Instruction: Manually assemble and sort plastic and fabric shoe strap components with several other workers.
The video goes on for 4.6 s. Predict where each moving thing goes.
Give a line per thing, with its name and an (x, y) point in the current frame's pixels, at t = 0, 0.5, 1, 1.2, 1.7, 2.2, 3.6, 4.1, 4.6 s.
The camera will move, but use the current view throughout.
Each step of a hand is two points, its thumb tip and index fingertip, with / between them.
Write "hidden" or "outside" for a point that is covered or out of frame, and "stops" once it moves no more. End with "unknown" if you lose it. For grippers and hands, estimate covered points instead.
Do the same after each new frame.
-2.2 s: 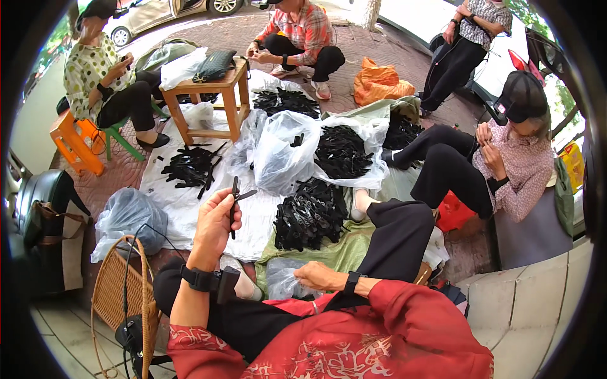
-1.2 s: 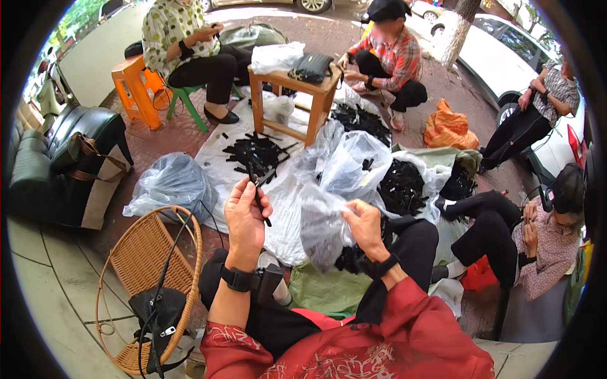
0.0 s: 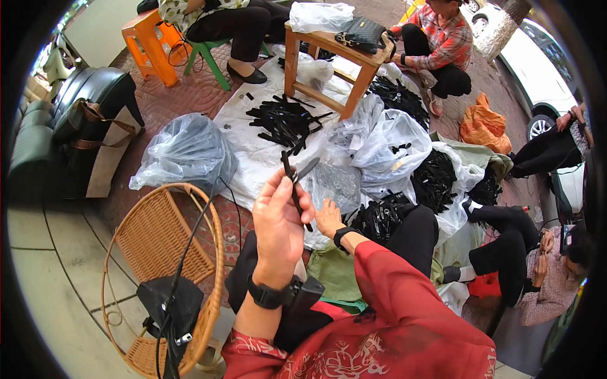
black strap with metal clasp: (293, 180) (299, 177) (293, 174) (342, 184) (400, 231) (418, 243) (399, 243) (401, 247) (410, 245)
clear plastic bag of metal clasps: (332, 188) (330, 195) (329, 189) (315, 181) stops
left hand: (284, 181)/(290, 170) (291, 177)/(298, 167) (284, 175)/(290, 165) (335, 184)/(342, 170) (397, 238)/(396, 223) (413, 251)/(414, 248) (398, 245)/(392, 243) (400, 246)/(394, 251) (407, 247)/(403, 252)
right hand: (318, 216)/(313, 208) (348, 178)/(351, 182) (366, 183)/(367, 189) (346, 203)/(350, 207) (401, 240)/(406, 223) (416, 244)/(420, 236) (401, 256)/(407, 248) (402, 256)/(407, 247) (407, 251)/(412, 241)

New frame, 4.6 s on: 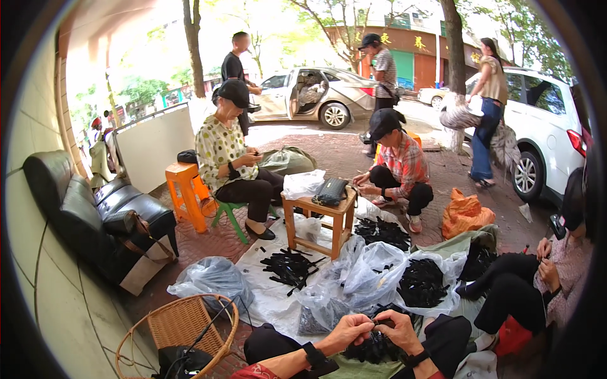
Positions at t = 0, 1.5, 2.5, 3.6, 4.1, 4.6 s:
black strap with metal clasp: (376, 322) (381, 332) (379, 330) (381, 334) (378, 335) (374, 333)
left hand: (371, 323)/(371, 328) (370, 333)/(378, 333) (372, 330)/(374, 334) (367, 338)/(378, 334) stops
right hand: (375, 327)/(377, 319) (385, 334)/(383, 325) (382, 334)/(378, 326) (388, 335)/(386, 326) (382, 338)/(380, 329) (381, 336)/(379, 327)

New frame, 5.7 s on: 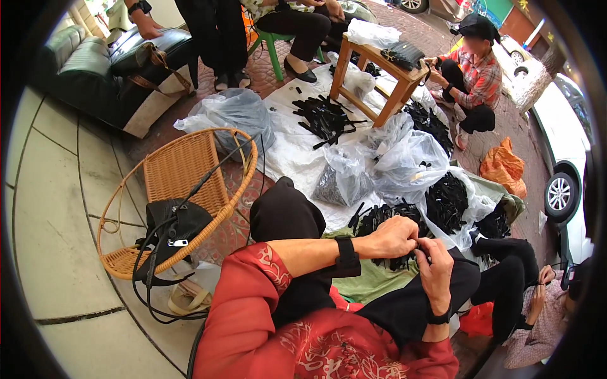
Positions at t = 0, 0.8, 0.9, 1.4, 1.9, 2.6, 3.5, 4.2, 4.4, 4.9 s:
black strap with metal clasp: (417, 245) (418, 251) (418, 252) (415, 250) (413, 242) (403, 239) (407, 240) (435, 246) (439, 251) (441, 255)
left hand: (412, 242)/(412, 238) (411, 249)/(411, 252) (411, 249)/(411, 252) (409, 249)/(407, 252) (407, 242)/(406, 245) (403, 239)/(399, 239) (406, 239)/(406, 239) (434, 240)/(431, 243) (434, 246)/(429, 247) (440, 253)/(436, 260)
right hand: (419, 251)/(421, 239) (416, 257)/(421, 246) (416, 257)/(421, 246) (414, 256)/(419, 246) (411, 248)/(417, 239) (403, 246)/(407, 237) (404, 246)/(410, 239) (429, 249)/(436, 241) (434, 254)/(443, 245) (449, 256)/(448, 249)

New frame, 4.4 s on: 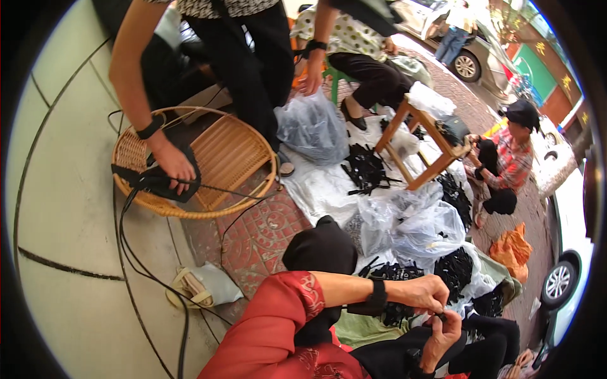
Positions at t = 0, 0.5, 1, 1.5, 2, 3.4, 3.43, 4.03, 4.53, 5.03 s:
black strap with metal clasp: (440, 316) (442, 319) (449, 325) (444, 331) (443, 332) (435, 335) (434, 335) (437, 332) (437, 331) (442, 329)
left hand: (439, 310)/(433, 310) (442, 317)/(436, 323) (449, 326)/(443, 329) (445, 329)/(439, 333) (444, 329)/(437, 335) (429, 329)/(422, 330) (428, 329)/(422, 331) (429, 329)/(422, 331) (431, 329)/(424, 329) (433, 324)/(427, 322)
right hand: (435, 318)/(444, 311) (448, 321)/(449, 315) (451, 327)/(454, 321) (444, 335)/(446, 328) (443, 335)/(446, 329) (436, 333)/(435, 330) (435, 334)/(434, 330) (438, 331)/(437, 327) stops

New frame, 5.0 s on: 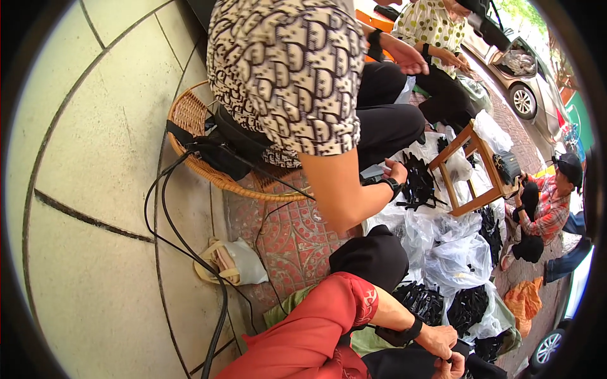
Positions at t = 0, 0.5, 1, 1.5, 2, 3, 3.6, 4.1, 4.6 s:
black strap with metal clasp: (448, 359) (450, 357) (450, 354) (442, 351) (443, 348) (450, 341) stops
left hand: (442, 352)/(437, 349) (444, 352)/(436, 352) (445, 350)/(438, 350) (437, 349)/(436, 353) (437, 347)/(436, 348) (439, 344)/(446, 337) (442, 340)/(448, 336) (444, 336)/(450, 331) (441, 334)/(446, 333)
right hand: (446, 357)/(447, 354) (451, 357)/(452, 353) (455, 359)/(457, 349) (450, 356)/(451, 350) (446, 352)/(450, 349) (457, 348)/(460, 344) (454, 344)/(459, 340) (446, 343)/(453, 341) (443, 345)/(447, 343)

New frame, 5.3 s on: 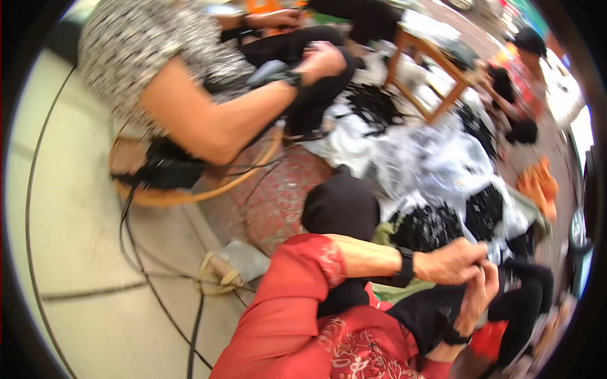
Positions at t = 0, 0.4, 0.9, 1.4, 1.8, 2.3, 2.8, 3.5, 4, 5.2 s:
black strap with metal clasp: (472, 255) (476, 255) hidden hidden hidden hidden (484, 249) (462, 260) (469, 225) hidden
left hand: (475, 269)/(476, 260) (474, 265)/(472, 251) (483, 266)/(485, 259) (485, 273)/(482, 263) (483, 262)/(482, 254) (482, 256)/(475, 248) (478, 257)/(470, 257) (461, 255)/(454, 266) (464, 230)/(459, 235) (392, 128)/(398, 129)
right hand: (477, 268)/(479, 263) (482, 261)/(482, 249) (487, 262)/(484, 252) (489, 263)/(486, 262) (494, 255)/(493, 252) (492, 259)/(488, 255) (486, 256)/(486, 261) (477, 257)/(470, 253) (473, 227)/(470, 224) (401, 216)/(399, 216)

